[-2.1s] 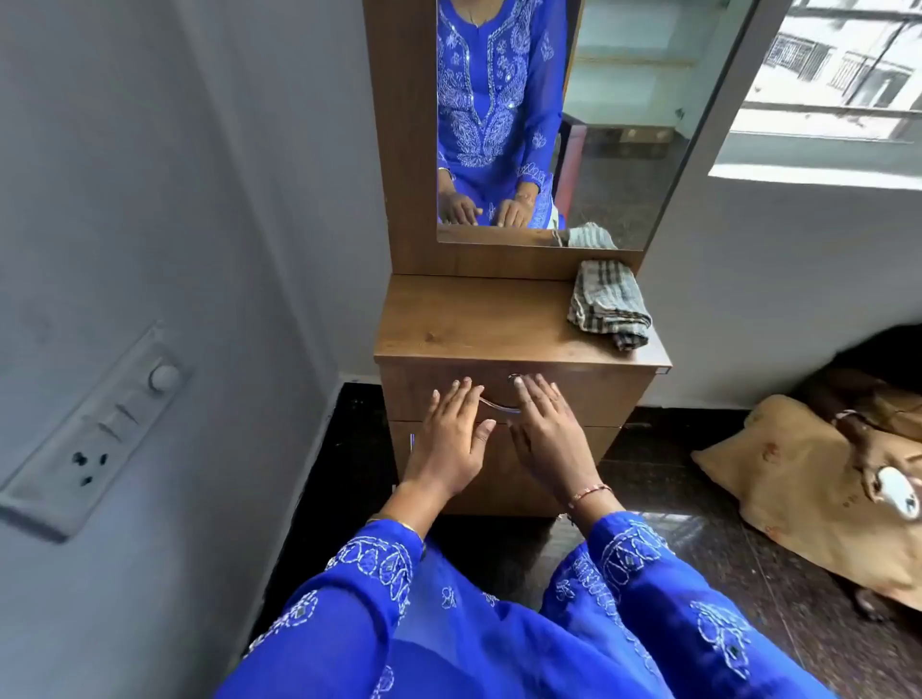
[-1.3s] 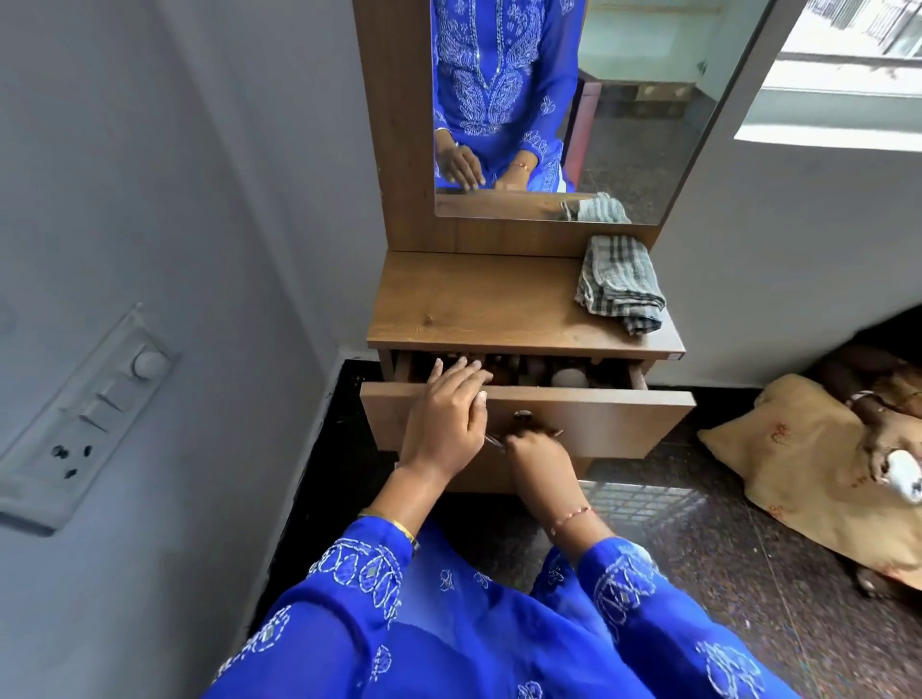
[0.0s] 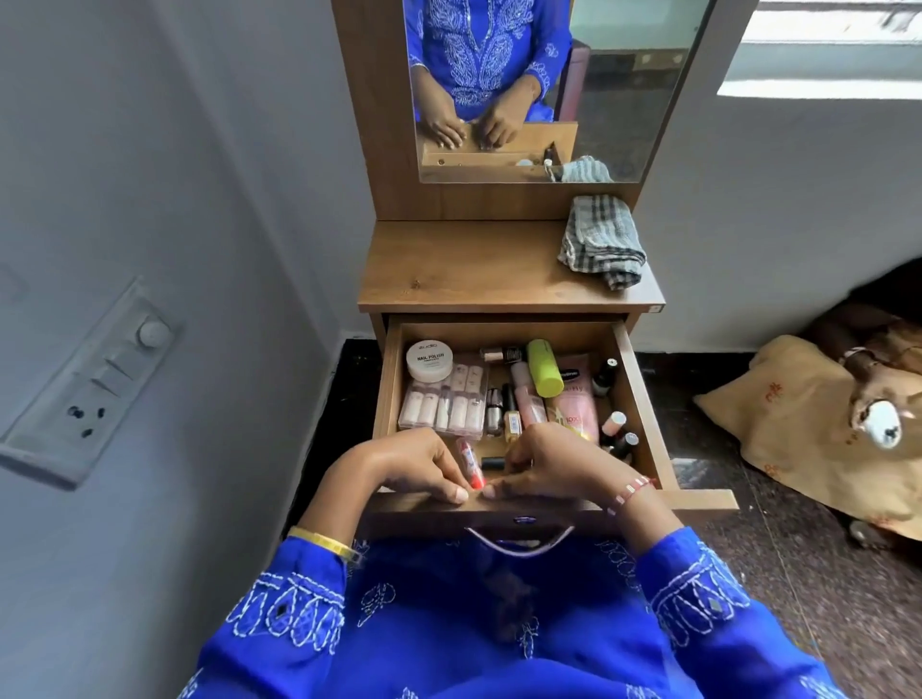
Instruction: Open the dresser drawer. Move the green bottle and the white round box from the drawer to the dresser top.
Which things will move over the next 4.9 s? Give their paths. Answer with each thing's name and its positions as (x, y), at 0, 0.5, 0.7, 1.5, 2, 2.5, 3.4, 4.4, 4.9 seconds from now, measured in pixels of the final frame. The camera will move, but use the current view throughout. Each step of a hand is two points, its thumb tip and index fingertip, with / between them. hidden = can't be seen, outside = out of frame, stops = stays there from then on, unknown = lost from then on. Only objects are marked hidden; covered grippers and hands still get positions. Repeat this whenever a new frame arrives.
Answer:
lime green bottle: (545, 368) (545, 368) (537, 355) (472, 360) (379, 355) (382, 354) (389, 240) (388, 202) (390, 205)
white round box: (429, 360) (429, 360) (429, 360) (429, 360) (429, 360) (414, 349) (443, 230) (421, 207) (425, 215)
left hand: (463, 497)/(471, 492) (457, 397)/(466, 408) (458, 383)/(464, 390) (483, 389)/(457, 344) (406, 359)/(387, 363) (407, 357)/(384, 361) (408, 254)/(381, 238) (395, 226)/(382, 205) (380, 243)/(356, 220)
right hand: (482, 487)/(510, 487) (495, 398)/(506, 411) (533, 368)/(542, 355) (474, 349)/(493, 349) (435, 357)/(450, 376) (424, 380)/(441, 361) (452, 258)/(475, 254) (438, 231)/(447, 219) (434, 226)/(453, 216)

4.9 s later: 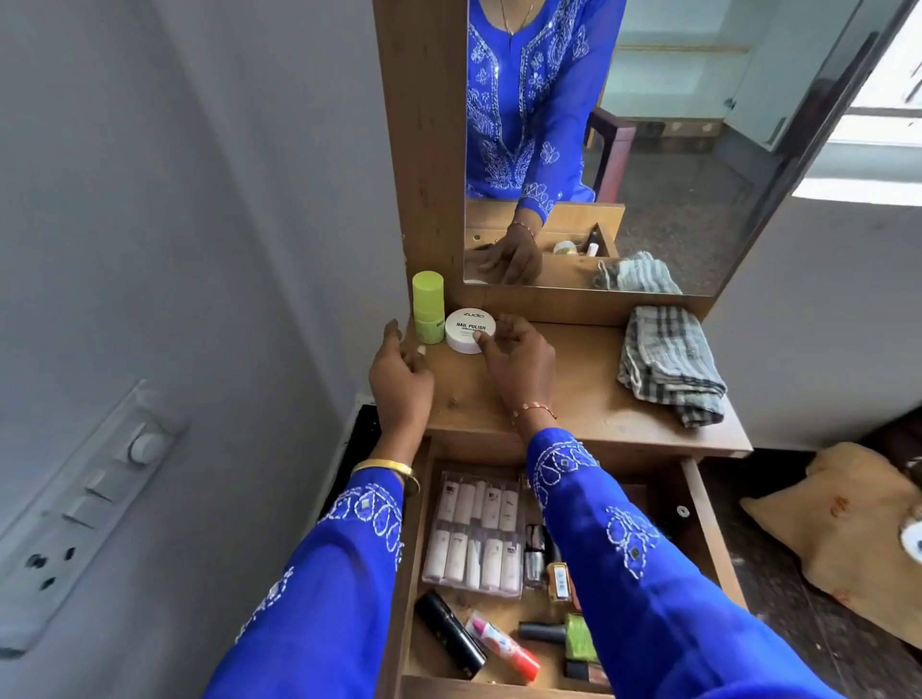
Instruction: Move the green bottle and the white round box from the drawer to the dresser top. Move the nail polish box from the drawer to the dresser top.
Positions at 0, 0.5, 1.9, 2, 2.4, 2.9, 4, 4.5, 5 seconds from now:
clear box of nail polishes: (474, 535) (474, 535) (476, 523) (477, 526) (479, 527) (479, 518) (538, 418) (547, 386) (546, 355)
left hand: (414, 350)/(389, 320) (424, 484)/(441, 468) (474, 549)/(443, 501) (464, 551)/(436, 503) (461, 556)/(440, 505) (462, 540)/(445, 506) (511, 441)/(507, 412) (512, 417)/(500, 382) (498, 398)/(502, 355)
right hand: (477, 334)/(497, 321) (521, 439)/(517, 431) (509, 565)/(523, 556) (511, 561)/(520, 559) (506, 554)/(528, 556) (498, 541)/(519, 529) (574, 432)/(582, 428) (570, 421)/(569, 403) (568, 418)/(562, 389)

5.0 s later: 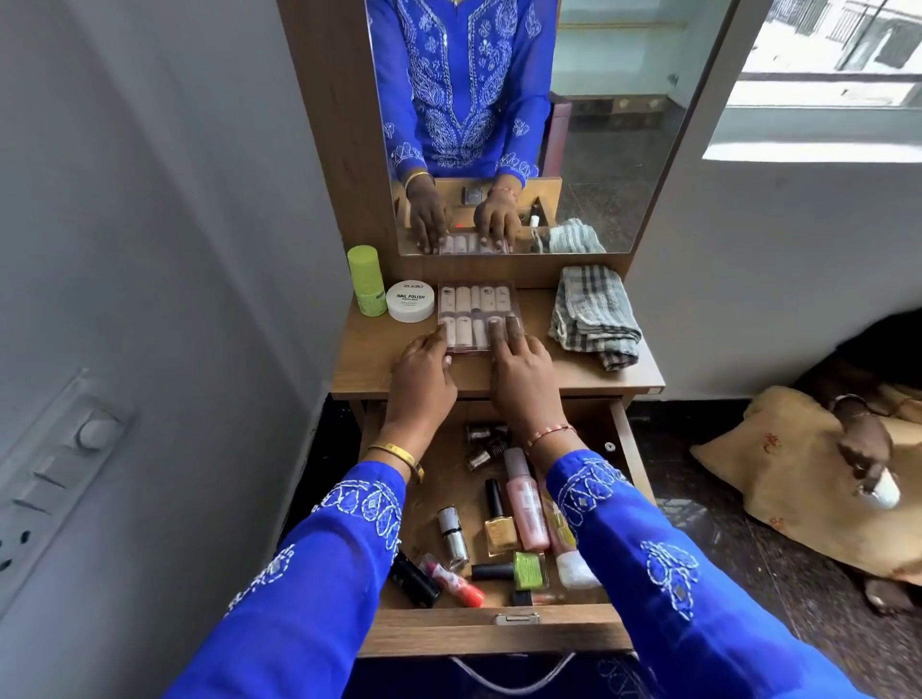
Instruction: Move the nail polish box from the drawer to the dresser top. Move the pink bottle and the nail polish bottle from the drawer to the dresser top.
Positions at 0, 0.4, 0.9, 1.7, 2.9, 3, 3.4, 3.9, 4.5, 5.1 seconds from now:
pink bottle: (524, 502) (524, 502) (524, 502) (516, 500) (449, 470) (451, 472) (431, 464) (384, 363) (403, 342) (401, 355)
square amber nail polish bottle with tall black cap: (498, 523) (498, 523) (498, 523) (498, 523) (484, 523) (488, 530) (486, 507) (445, 348) (466, 280) (464, 270)
left hand: (438, 359)/(440, 321) (429, 388)/(421, 343) (440, 475)/(458, 458) (442, 478)/(457, 470) (451, 462)/(447, 466) (446, 462)/(443, 463) (430, 442)/(433, 465) (380, 354)/(379, 359) (401, 335)/(396, 353) (379, 336)/(363, 341)
right hand: (503, 372)/(500, 348) (524, 380)/(508, 316) (522, 468)/(537, 481) (522, 491)/(517, 480) (483, 513)/(486, 499) (477, 508)/(492, 504) (488, 503)/(493, 489) (446, 342)/(453, 332) (466, 269)/(473, 258) (472, 296)/(481, 290)

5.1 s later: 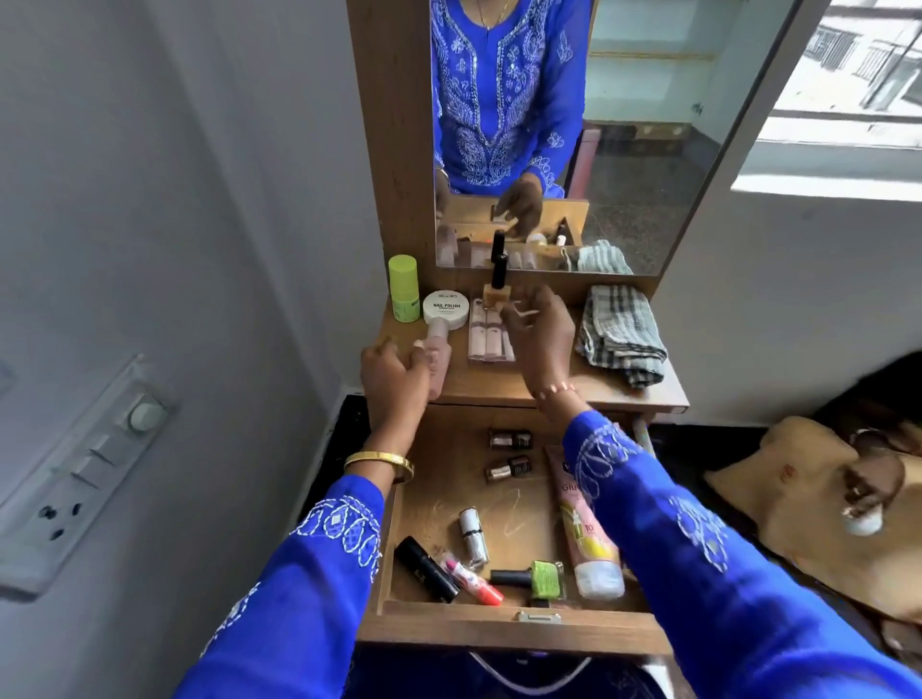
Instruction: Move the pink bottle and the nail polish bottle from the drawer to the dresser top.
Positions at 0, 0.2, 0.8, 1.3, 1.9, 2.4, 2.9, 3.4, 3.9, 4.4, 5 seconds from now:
silver nail polish bottle: (473, 538) (473, 538) (474, 522) (485, 482) (454, 475) (453, 475) (473, 445) (499, 320) (514, 308) (532, 301) (560, 315)
small beige nail polish bottle with dark cap: (507, 470) (507, 470) (507, 470) (507, 470) (507, 470) (502, 498) (513, 441) (568, 306) (561, 295) hidden hidden
left hand: (415, 341)/(398, 345) (399, 366)/(401, 352) (453, 475)/(464, 468) (463, 505)/(478, 457) (467, 482)/(454, 477) (455, 477)/(457, 488) (481, 455)/(479, 440) (512, 326)/(506, 311) (525, 314)/(521, 296) (536, 305)/(516, 273) (533, 333)/(536, 319)
right hand: (506, 308)/(514, 303) (515, 394)/(517, 405) (476, 528)/(494, 524) (478, 483)/(484, 490) (532, 493)/(518, 471) (516, 507)/(520, 487) (504, 452)/(512, 441) (573, 309)/(577, 293) (568, 300)/(559, 288) (543, 302)/(519, 281) (572, 311)/(570, 296)

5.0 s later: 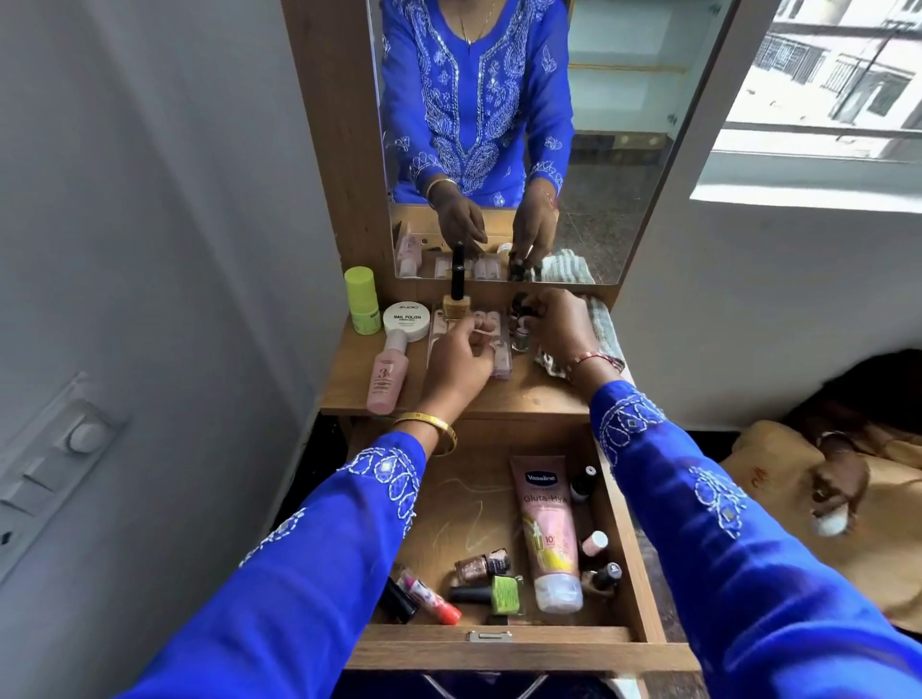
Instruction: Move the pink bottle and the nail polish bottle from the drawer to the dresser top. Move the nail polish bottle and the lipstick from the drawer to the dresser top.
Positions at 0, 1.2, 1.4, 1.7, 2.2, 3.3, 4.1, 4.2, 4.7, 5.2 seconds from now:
small brown nail polish bottle with dark cap: (481, 565) (468, 577) (473, 538) (457, 530) (436, 502) (474, 361) (490, 356) (493, 358) (546, 364) (540, 362)
green nail polish bottle with black cap: (496, 595) (496, 595) (496, 595) (496, 595) (498, 600) (524, 356) stops
left hand: (490, 344)/(492, 330) (430, 501)/(441, 499) (446, 530)/(464, 508) (461, 534)/(465, 506) (436, 504)/(436, 502) (483, 364)/(480, 365) (494, 363)/(483, 346) (503, 366)/(491, 346) (493, 380)/(494, 369) (478, 390)/(487, 379)
right hand: (529, 321)/(528, 307) (463, 562)/(481, 542) (467, 534)/(479, 522) (468, 497)/(481, 500) (466, 603)/(473, 582) (532, 348)/(536, 332) (519, 325)/(520, 309) (501, 340)/(497, 323) (553, 360)/(545, 341) (549, 353)/(553, 334)

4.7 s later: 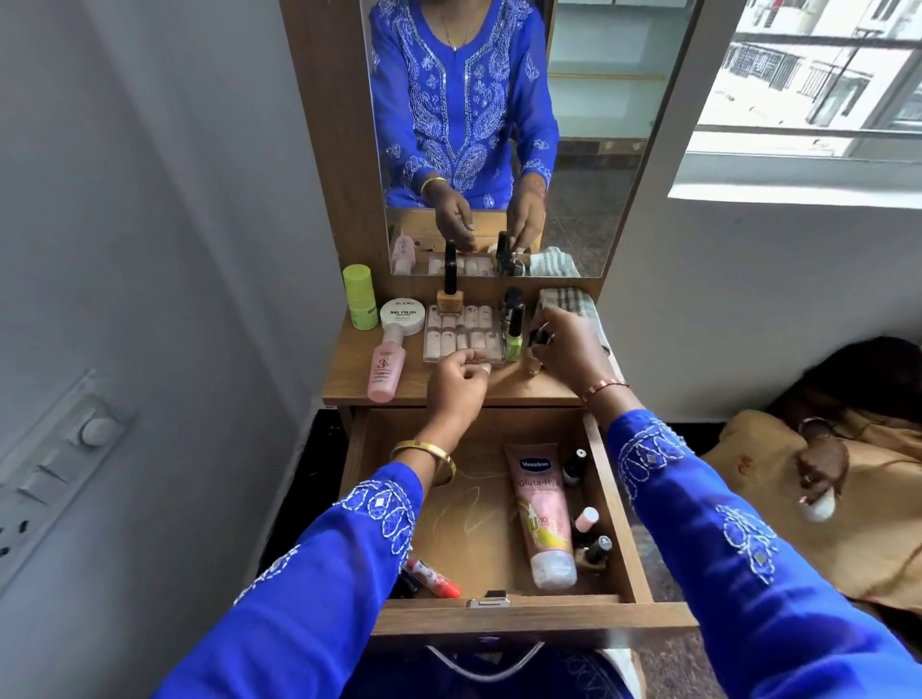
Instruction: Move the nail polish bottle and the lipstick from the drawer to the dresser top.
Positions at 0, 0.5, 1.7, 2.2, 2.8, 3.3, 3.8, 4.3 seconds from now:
pink and red lip balm tube: (432, 579) (432, 579) (444, 498) (436, 490) (373, 463) (368, 471) (398, 421) (442, 310)
black lipstick tube: (405, 584) (405, 584) (405, 584) (405, 584) (405, 584) (386, 567) (455, 435) (492, 254)
left hand: (487, 366)/(488, 358) (473, 376)/(481, 365) (435, 507)/(441, 487) (426, 496)/(429, 479) (366, 454)/(371, 459) (360, 456)/(364, 459) (397, 402)/(396, 407) (446, 298)/(441, 291)
right hand: (542, 347)/(535, 330) (538, 339)/(542, 322) (446, 497)/(446, 498) (451, 479)/(456, 494) (413, 478)/(397, 524) (393, 575)/(406, 563) (452, 444)/(459, 436) (478, 268)/(503, 229)

